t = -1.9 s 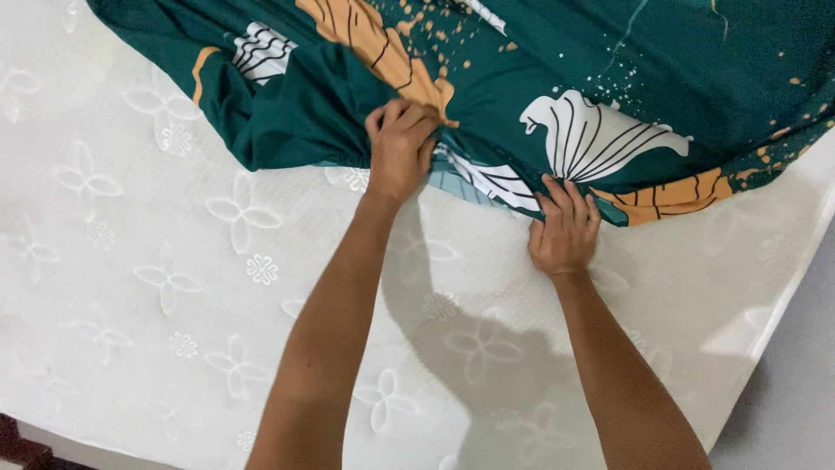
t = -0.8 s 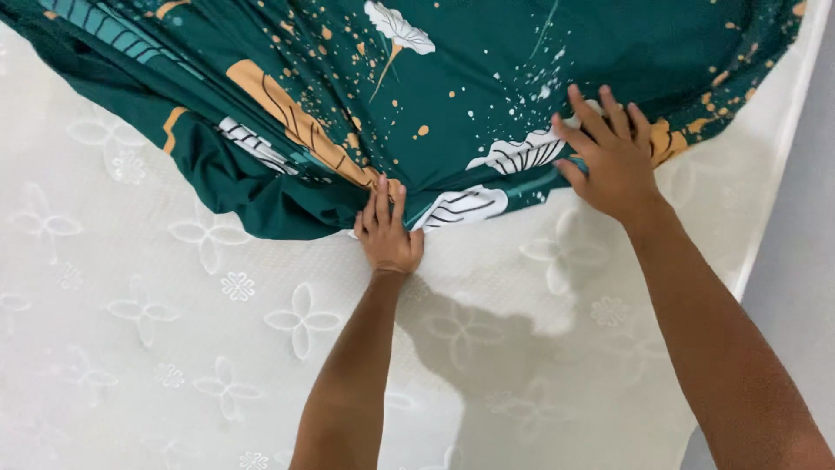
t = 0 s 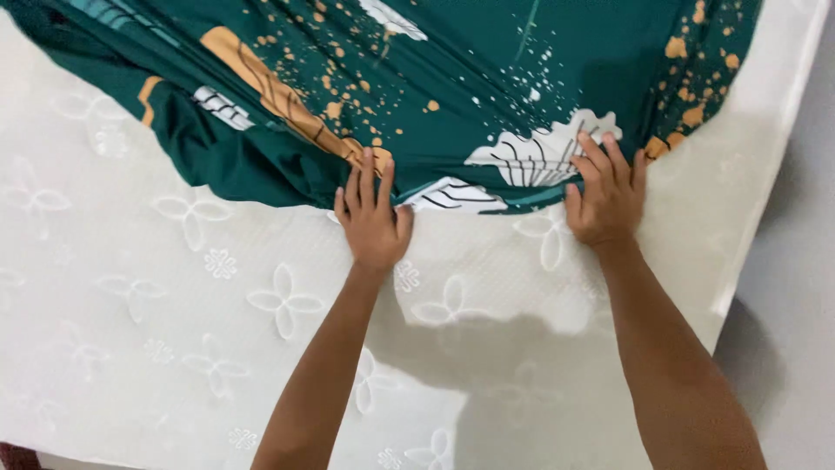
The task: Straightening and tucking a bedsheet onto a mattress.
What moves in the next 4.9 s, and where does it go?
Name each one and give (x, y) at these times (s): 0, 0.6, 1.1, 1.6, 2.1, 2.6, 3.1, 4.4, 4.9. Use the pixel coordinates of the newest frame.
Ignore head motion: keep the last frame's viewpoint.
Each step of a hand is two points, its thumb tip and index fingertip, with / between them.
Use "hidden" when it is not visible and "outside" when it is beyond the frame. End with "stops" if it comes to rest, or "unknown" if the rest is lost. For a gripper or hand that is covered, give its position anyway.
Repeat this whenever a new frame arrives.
green floral bedsheet: (411, 91) (412, 76) (439, 97) (460, 95) (458, 87) (472, 81) (481, 77) (539, 68) (539, 83)
left hand: (402, 208)/(386, 164) (495, 220)/(515, 170) (533, 234)/(533, 192) (534, 235)/(541, 193) (529, 232)/(533, 193) (533, 233)/(546, 191) (605, 242)/(598, 189) (629, 231)/(641, 178) (632, 233)/(643, 178)
right hand: (569, 187)/(573, 163) (574, 186)/(579, 158) (578, 193)/(583, 164) (625, 177)/(646, 126) (718, 176)/(714, 152) (685, 210)/(701, 161) (678, 191)/(701, 146) (793, 195)/(802, 131) (718, 208)/(741, 159)

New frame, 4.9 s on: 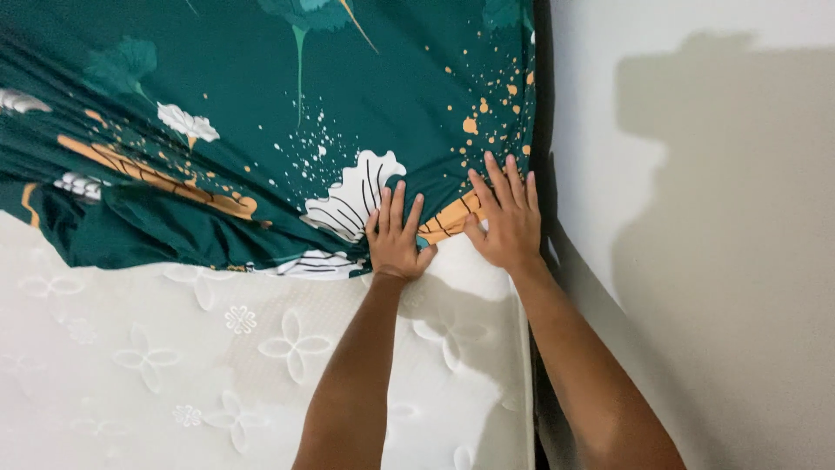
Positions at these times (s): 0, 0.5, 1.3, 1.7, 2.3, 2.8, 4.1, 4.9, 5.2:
green floral bedsheet: (280, 131) (275, 137) (258, 118) (258, 125) (252, 111) (235, 109) (220, 44) outside outside
left hand: (430, 244)/(420, 195) (432, 242)/(419, 194) (437, 245)/(425, 197) (437, 242)/(424, 195) (438, 248)/(421, 198) (401, 187)/(377, 155) (379, 141)/(364, 106) outside outside
right hand: (472, 215)/(472, 172) (473, 209)/(473, 169) (475, 209)/(475, 173) (474, 206)/(475, 171) (476, 214)/(474, 176) (471, 209)/(473, 172) (404, 19)/outside (403, 14)/outside outside

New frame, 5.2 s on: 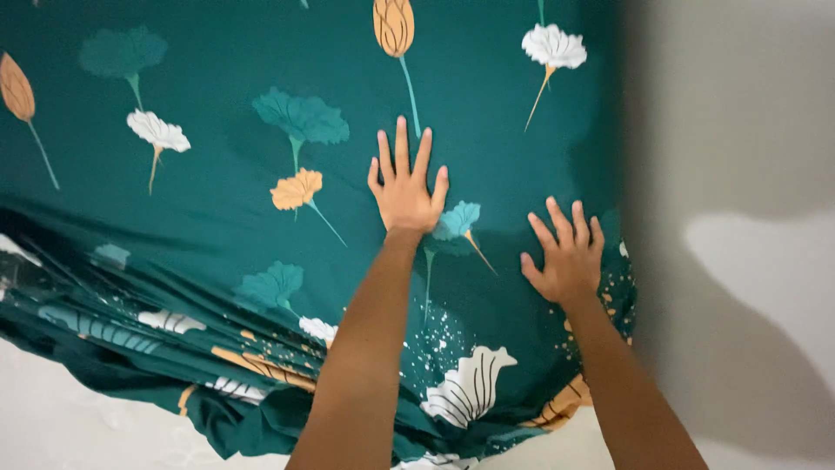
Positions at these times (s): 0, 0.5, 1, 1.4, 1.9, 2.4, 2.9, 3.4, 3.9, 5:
green floral bedsheet: (326, 222) (325, 211) (333, 186) (320, 172) (313, 155) (314, 160) (323, 215) (323, 250) (313, 253) (326, 280)
left hand: (442, 170)/(428, 131) (446, 175)/(432, 136) (445, 168)/(430, 129) (441, 164)/(426, 127) (441, 163)/(426, 127) (445, 171)/(430, 135) (454, 176)/(426, 132) (484, 240)/(483, 222) (512, 268)/(510, 255) (493, 305)/(484, 266)
right hand: (523, 251)/(530, 215) (526, 243)/(538, 210) (494, 105)/(500, 44) (490, 100)/(498, 45) (486, 101)/(496, 51) (492, 103)/(502, 52) (505, 167)/(508, 116) (550, 243)/(548, 224) (580, 269)/(579, 245) (538, 304)/(555, 260)

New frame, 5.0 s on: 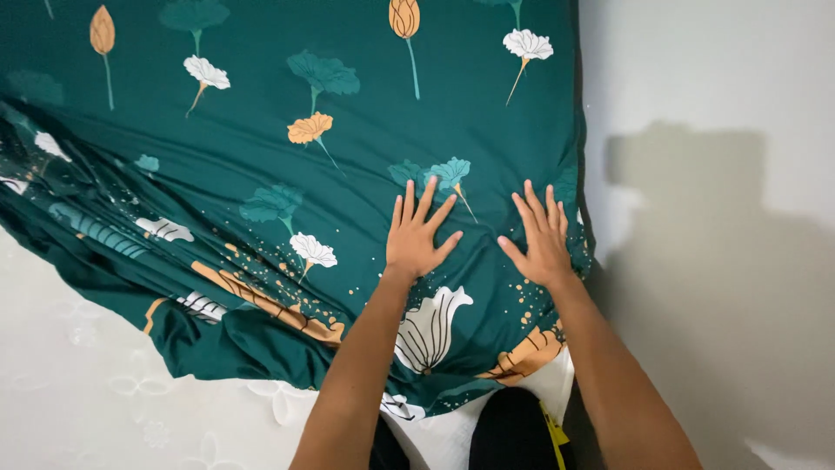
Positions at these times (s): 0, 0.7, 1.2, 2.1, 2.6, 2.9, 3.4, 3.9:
green floral bedsheet: (313, 183) (332, 218) (328, 224) (312, 205) (330, 188) (346, 168) (345, 136) (351, 105)
left hand: (459, 234)/(454, 194) (461, 241)/(456, 198) (456, 226)/(456, 194) (478, 275)/(475, 262) (458, 202)/(455, 169) (496, 163)/(498, 127) (494, 157)/(493, 126) (481, 90)/(478, 53)
right hand: (500, 239)/(516, 194) (504, 240)/(514, 198) (507, 253)/(521, 206) (553, 281)/(558, 267) (543, 206)/(550, 175) (557, 174)/(559, 153) (556, 146)/(562, 138) (517, 102)/(537, 56)

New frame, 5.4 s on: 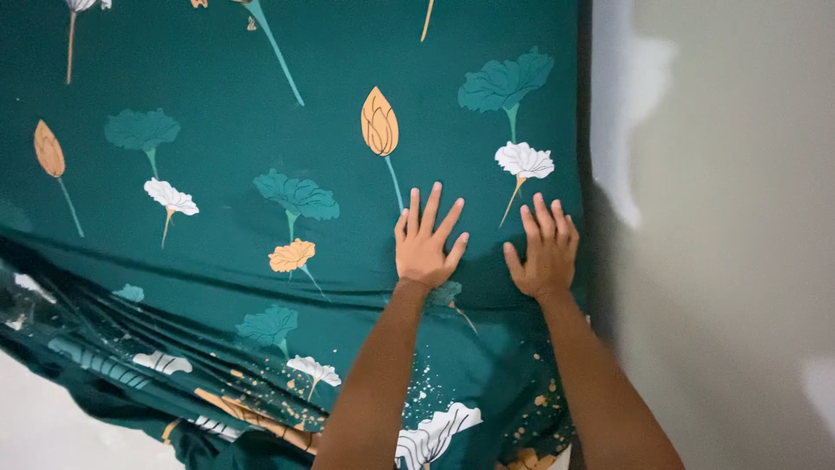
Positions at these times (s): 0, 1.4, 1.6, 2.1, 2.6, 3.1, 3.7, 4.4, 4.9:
green floral bedsheet: (307, 228) (281, 303) (299, 304) (290, 281) (301, 279) (292, 333) (284, 363) (289, 389) (305, 412)
left hand: (464, 236)/(461, 201) (403, 336)/(392, 297) (405, 327)/(400, 297) (403, 312)/(405, 286) (407, 308)/(409, 283) (397, 322)/(404, 303) (392, 408)/(385, 378) (393, 413)/(390, 393) (444, 456)/(449, 441)
right hand: (507, 242)/(525, 208) (447, 325)/(451, 274) (437, 328)/(431, 287) (438, 308)/(435, 276) (438, 304)/(434, 273) (435, 328)/(423, 308) (446, 414)/(447, 379) (453, 439)/(447, 417) (501, 461)/(501, 445)

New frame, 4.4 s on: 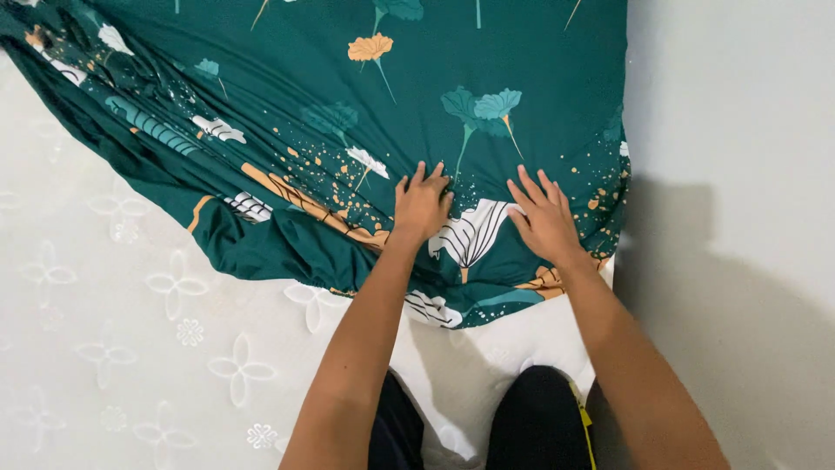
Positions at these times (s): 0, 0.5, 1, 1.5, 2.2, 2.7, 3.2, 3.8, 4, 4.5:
green floral bedsheet: (359, 137) (372, 156) (375, 156) (366, 149) (384, 139) (360, 105) (349, 80) (339, 70) (334, 69) (334, 65)
left hand: (449, 196)/(447, 179) (495, 242)/(502, 225) (515, 264)/(519, 245) (400, 223)/(406, 185) (397, 225)/(394, 212) (317, 105)/(306, 77) (318, 68)/(305, 38) (326, 86)/(317, 59) stops
right hand: (511, 211)/(509, 182) (555, 243)/(556, 226) (579, 259)/(579, 251) (489, 219)/(492, 190) (427, 214)/(428, 197) (374, 101)/(377, 63) (384, 68)/(394, 30) (370, 43)/(380, 4) (345, 24)/outside (348, 31)/outside

